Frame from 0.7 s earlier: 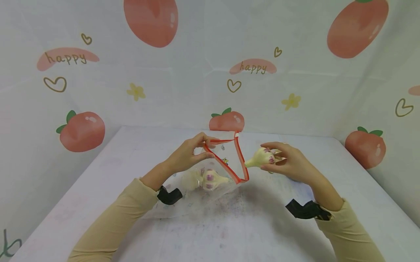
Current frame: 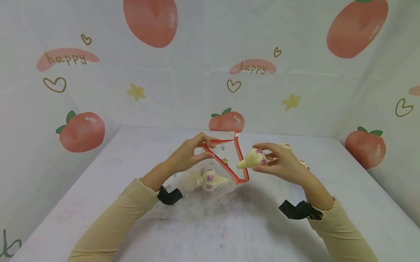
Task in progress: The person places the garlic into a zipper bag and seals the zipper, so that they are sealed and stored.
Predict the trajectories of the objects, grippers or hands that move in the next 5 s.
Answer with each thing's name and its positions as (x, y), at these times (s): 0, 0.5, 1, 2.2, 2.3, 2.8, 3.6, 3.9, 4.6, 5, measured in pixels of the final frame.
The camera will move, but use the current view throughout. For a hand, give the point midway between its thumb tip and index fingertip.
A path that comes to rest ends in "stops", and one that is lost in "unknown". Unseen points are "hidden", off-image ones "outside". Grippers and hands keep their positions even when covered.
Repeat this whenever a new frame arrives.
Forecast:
clear zipper bag with red seal: (205, 177) (205, 177) (204, 177) (204, 177) (204, 177) (204, 177) (204, 176) (204, 176) (205, 169) (205, 166)
garlic bulb: (254, 159) (249, 159) (242, 163) (235, 167) (235, 167) (235, 167) (227, 176) (227, 176) (226, 169) (226, 166)
left hand: (209, 154) (208, 154) (210, 153) (210, 152) (210, 152) (210, 151) (209, 149) (209, 149) (203, 142) (201, 138)
right hand: (253, 160) (247, 160) (239, 164) (233, 168) (233, 168) (233, 168) (236, 167) (241, 164) (258, 157) (265, 156)

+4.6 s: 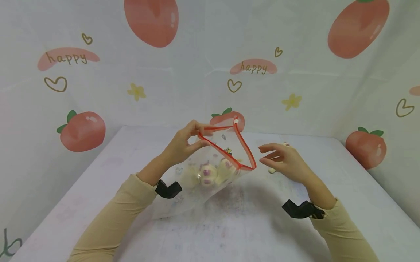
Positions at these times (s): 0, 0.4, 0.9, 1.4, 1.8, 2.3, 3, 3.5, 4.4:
garlic bulb: (226, 169) (227, 166) (223, 168) (224, 173) (222, 176) stops
right hand: (259, 157) (266, 156) (281, 153) (295, 153) (299, 156) (297, 163) (296, 167) (296, 167) (299, 163)

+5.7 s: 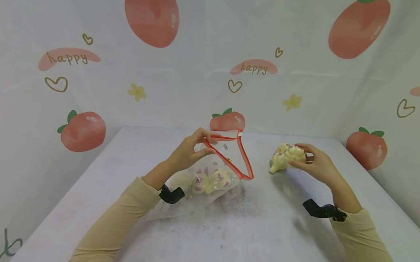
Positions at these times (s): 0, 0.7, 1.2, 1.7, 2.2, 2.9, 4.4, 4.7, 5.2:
garlic bulb: (296, 155) (290, 155) (286, 155) (280, 155) (268, 156) (254, 158) (244, 160) (240, 160) (233, 162)
right hand: (292, 154) (286, 152) (282, 153) (278, 153) (265, 155) (250, 159) (241, 161) (236, 161) (230, 162)

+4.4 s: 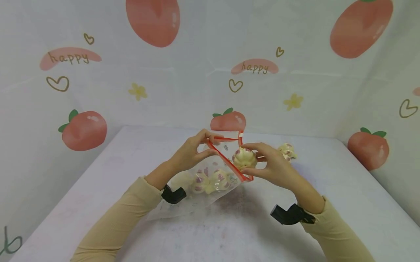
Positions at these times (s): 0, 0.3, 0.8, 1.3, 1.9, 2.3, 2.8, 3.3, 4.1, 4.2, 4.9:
garlic bulb: (245, 159) (241, 159) (233, 162) (230, 162) (225, 164) stops
right hand: (241, 161) (237, 160) (231, 162) (227, 162) (223, 162) (226, 160) (236, 160) (251, 155) (278, 152) (280, 152) (288, 154)

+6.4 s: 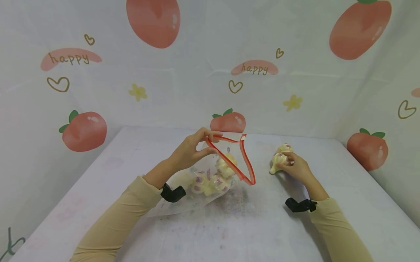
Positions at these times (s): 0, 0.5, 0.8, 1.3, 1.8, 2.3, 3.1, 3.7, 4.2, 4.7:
garlic bulb: (279, 162) (279, 162) (279, 162) (281, 158) (280, 155) (280, 152) (277, 149) (272, 150) (267, 152) (262, 155)
right hand: (280, 160) (280, 160) (280, 160) (281, 157) (280, 153) (280, 150) (277, 148) (272, 149) (267, 152) (260, 155)

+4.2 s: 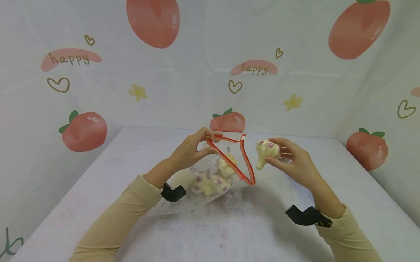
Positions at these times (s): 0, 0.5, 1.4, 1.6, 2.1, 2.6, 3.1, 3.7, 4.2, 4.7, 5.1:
garlic bulb: (226, 165) (227, 165) (227, 165) (227, 165) (228, 166) (223, 168) (214, 169) stops
garlic bulb: (266, 151) (261, 154) (251, 159) (248, 160) (245, 162) (241, 163) (232, 171) (230, 173) stops
right hand: (266, 151) (260, 154) (251, 160) (249, 162) (244, 163) (240, 164) (235, 167) (243, 165) (256, 158) (272, 151) (281, 151)

